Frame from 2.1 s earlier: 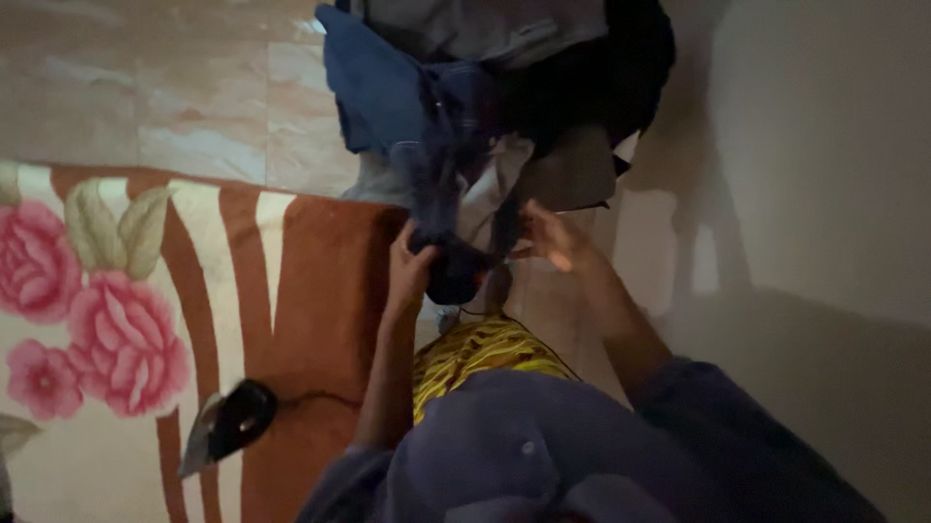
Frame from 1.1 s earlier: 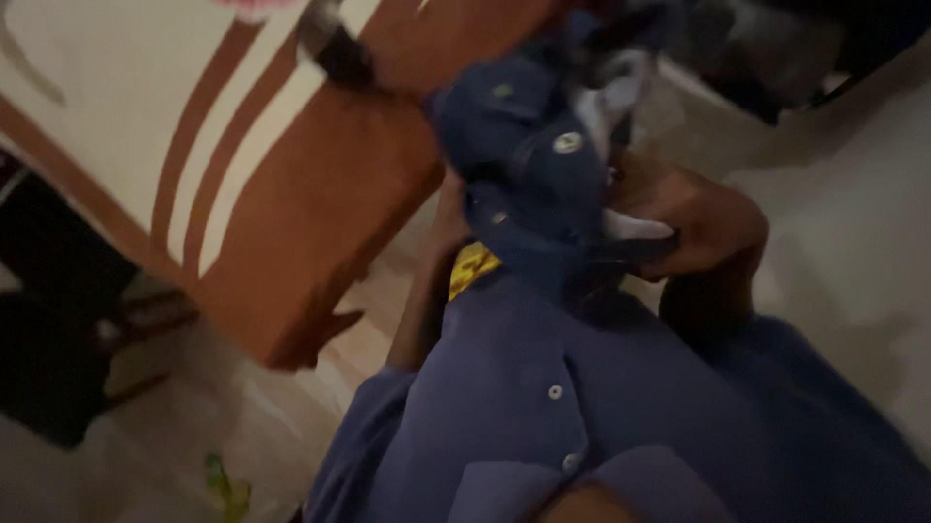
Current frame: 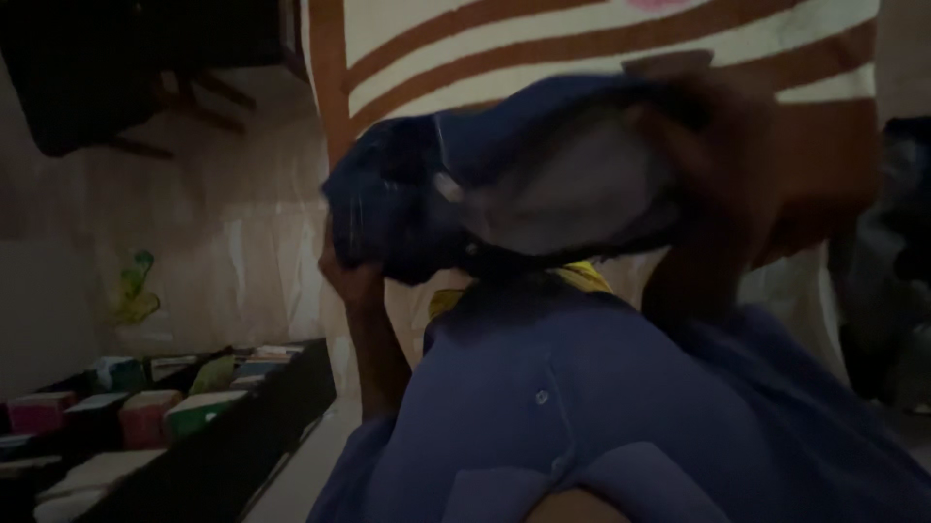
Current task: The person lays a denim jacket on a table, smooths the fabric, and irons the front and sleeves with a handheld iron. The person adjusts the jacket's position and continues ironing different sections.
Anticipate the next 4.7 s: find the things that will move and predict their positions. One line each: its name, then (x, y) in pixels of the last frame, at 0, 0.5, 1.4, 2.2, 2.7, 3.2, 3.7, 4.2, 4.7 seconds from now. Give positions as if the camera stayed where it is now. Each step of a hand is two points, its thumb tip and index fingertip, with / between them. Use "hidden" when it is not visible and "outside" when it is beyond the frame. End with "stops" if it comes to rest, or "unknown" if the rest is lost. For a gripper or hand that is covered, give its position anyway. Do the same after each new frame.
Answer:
dark blue denim jacket: (495, 174) (490, 135) (487, 103) (471, 112) (471, 112) (471, 112) (471, 112) (479, 81) (482, 108)
black clothes iron: (669, 65) (669, 65) (669, 65) (681, 99) (782, 62) (779, 78) (820, 44) stops
left hand: (380, 232)/(363, 208) (399, 117)/(364, 101) (389, 162)/(371, 150) (594, 197)/(591, 175) (615, 211)/(603, 187) (615, 211)/(600, 187) (489, 143)/(487, 134) outside (484, 66)/(477, 52)

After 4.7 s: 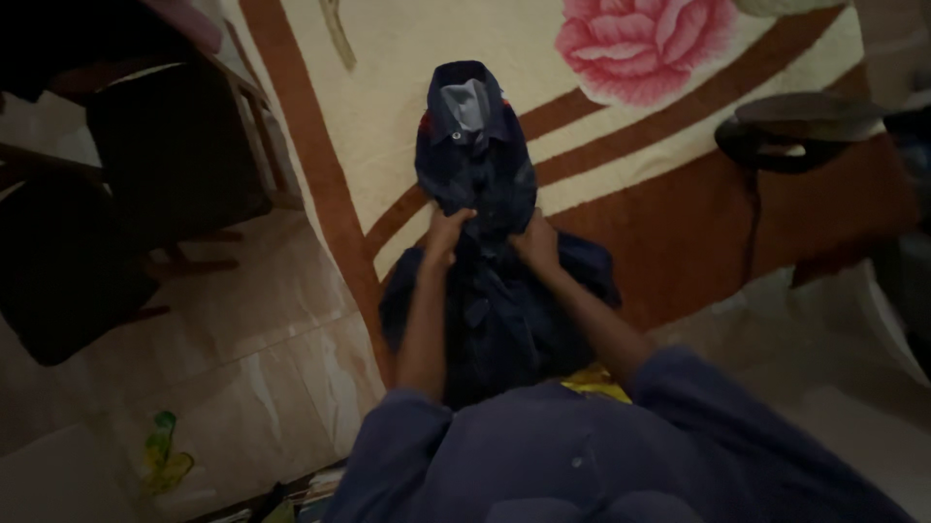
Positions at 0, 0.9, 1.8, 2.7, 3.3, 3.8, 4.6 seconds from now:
dark blue denim jacket: (484, 254) (522, 135) (536, 38) (520, 80) (529, 73) (510, 131) (536, 194)
left hand: (471, 209)/(457, 193) (401, 117)/(383, 117) (398, 16)/outside (581, 170)/(548, 146) (541, 190)/(533, 174) (487, 257)/(456, 253) (493, 344)/(480, 340)
right hand: (508, 236)/(527, 210) (604, 62)/(616, 81) outside (581, 110)/(558, 130) (653, 3)/outside (559, 227)/(571, 210) (677, 267)/(690, 267)

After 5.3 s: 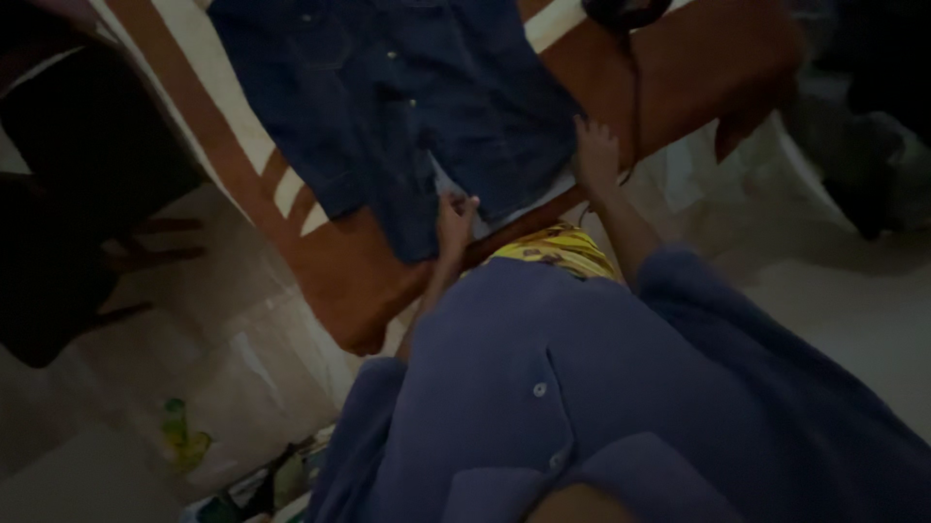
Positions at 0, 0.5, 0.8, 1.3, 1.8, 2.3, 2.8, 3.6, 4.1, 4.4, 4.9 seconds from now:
dark blue denim jacket: (419, 87) (405, 94) (416, 89) (408, 86) (410, 101) (410, 80) (406, 74) (425, 74) (414, 58) (401, 43) (397, 39)
left hand: (474, 197)/(454, 190) (468, 183)/(469, 177) (480, 167)/(453, 168) (473, 192)/(464, 194) (447, 229)/(437, 226) (456, 232)/(443, 218) (409, 234)/(379, 212) (383, 257)/(393, 248) (393, 230)/(393, 238) (363, 213)/(354, 216) (286, 171)/(274, 180)
right hand: (581, 150)/(578, 121) (623, 146)/(616, 133) (617, 142)/(610, 126) (614, 141)/(612, 121) (602, 134)/(607, 114) (438, 200)/(445, 185) (472, 166)/(479, 177) (501, 177)/(503, 183) (506, 180)/(511, 174) (488, 159)/(492, 146) (423, 172)/(423, 161)

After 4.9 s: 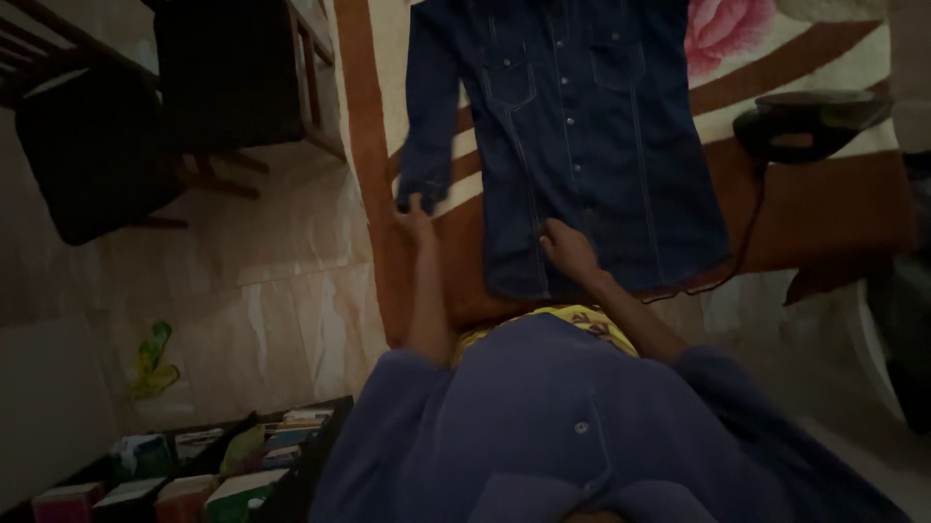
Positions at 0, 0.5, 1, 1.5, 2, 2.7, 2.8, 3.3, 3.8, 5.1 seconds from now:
dark blue denim jacket: (575, 123) (569, 76) (569, 67) (575, 57) (572, 33) (564, 62) (567, 64) (561, 52) (562, 61) (573, 74)
left hand: (416, 188)/(398, 190) (439, 175)/(445, 179) (460, 171)/(457, 167) (426, 100)/(442, 98) (379, 48)/(376, 52) (448, 129)/(421, 124) (451, 147)/(425, 137) (412, 156)/(416, 151) (428, 190)/(416, 174) (378, 38)/(379, 32)
right hand: (544, 239)/(547, 229) (512, 166)/(511, 169) (472, 133)/(478, 119) (474, 129)/(476, 130) (445, 148)/(438, 160) (461, 112)/(457, 118) (461, 113)/(458, 121) (474, 107)/(464, 123) (469, 102)/(465, 118) (487, 31)/(485, 37)

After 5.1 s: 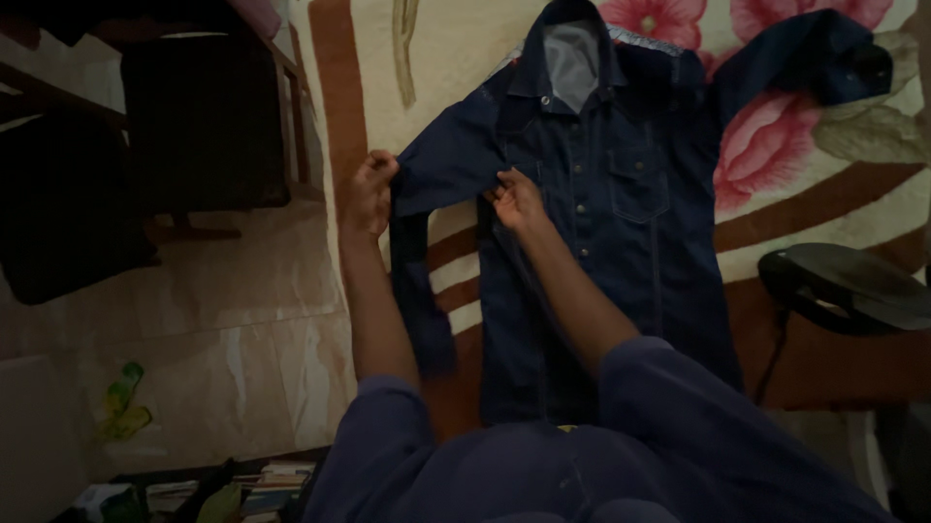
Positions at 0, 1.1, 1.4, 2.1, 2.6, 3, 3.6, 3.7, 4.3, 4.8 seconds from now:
dark blue denim jacket: (589, 235) (587, 234) (586, 234) (597, 241) (585, 236) (593, 245) (590, 249) (590, 251) (582, 253) (591, 243)
left hand: (391, 171)/(392, 162) (391, 141)/(387, 160) (383, 149)/(375, 151) (399, 214)/(396, 218) (376, 216)/(386, 217) (394, 230)/(388, 223) (391, 259)/(400, 248) (390, 257)/(399, 247) (403, 277)/(410, 268) (376, 295)/(386, 283)
right hand: (504, 169)/(501, 171) (485, 169)/(477, 164) (483, 168)/(476, 166) (450, 189)/(469, 180) (440, 218)/(440, 205) (459, 221)/(463, 213) (462, 230)/(447, 226) (445, 256)/(436, 252) (462, 255)/(452, 242) (421, 323)/(419, 309)

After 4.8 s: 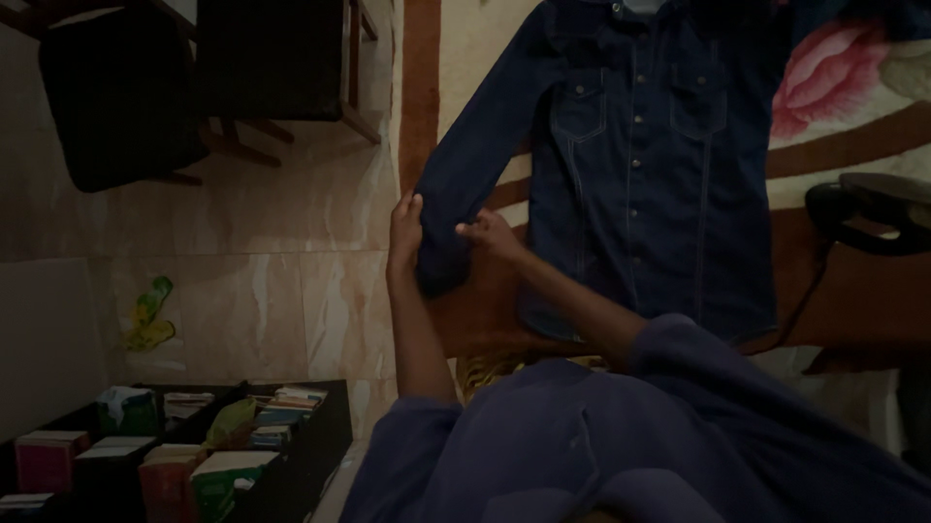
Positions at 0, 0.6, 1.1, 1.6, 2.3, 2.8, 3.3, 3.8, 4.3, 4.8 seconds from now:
dark blue denim jacket: (640, 153) (638, 157) (618, 149) (622, 126) (614, 118) (627, 107) (631, 123) (654, 108) (662, 102) (646, 105)
left hand: (418, 191)/(426, 185) (452, 112)/(443, 111) (527, 21)/(505, 30) outside outside outside outside outside outside outside
right hand: (459, 227)/(455, 217) (564, 97)/(558, 102) outside outside outside outside (878, 13)/outside outside outside outside

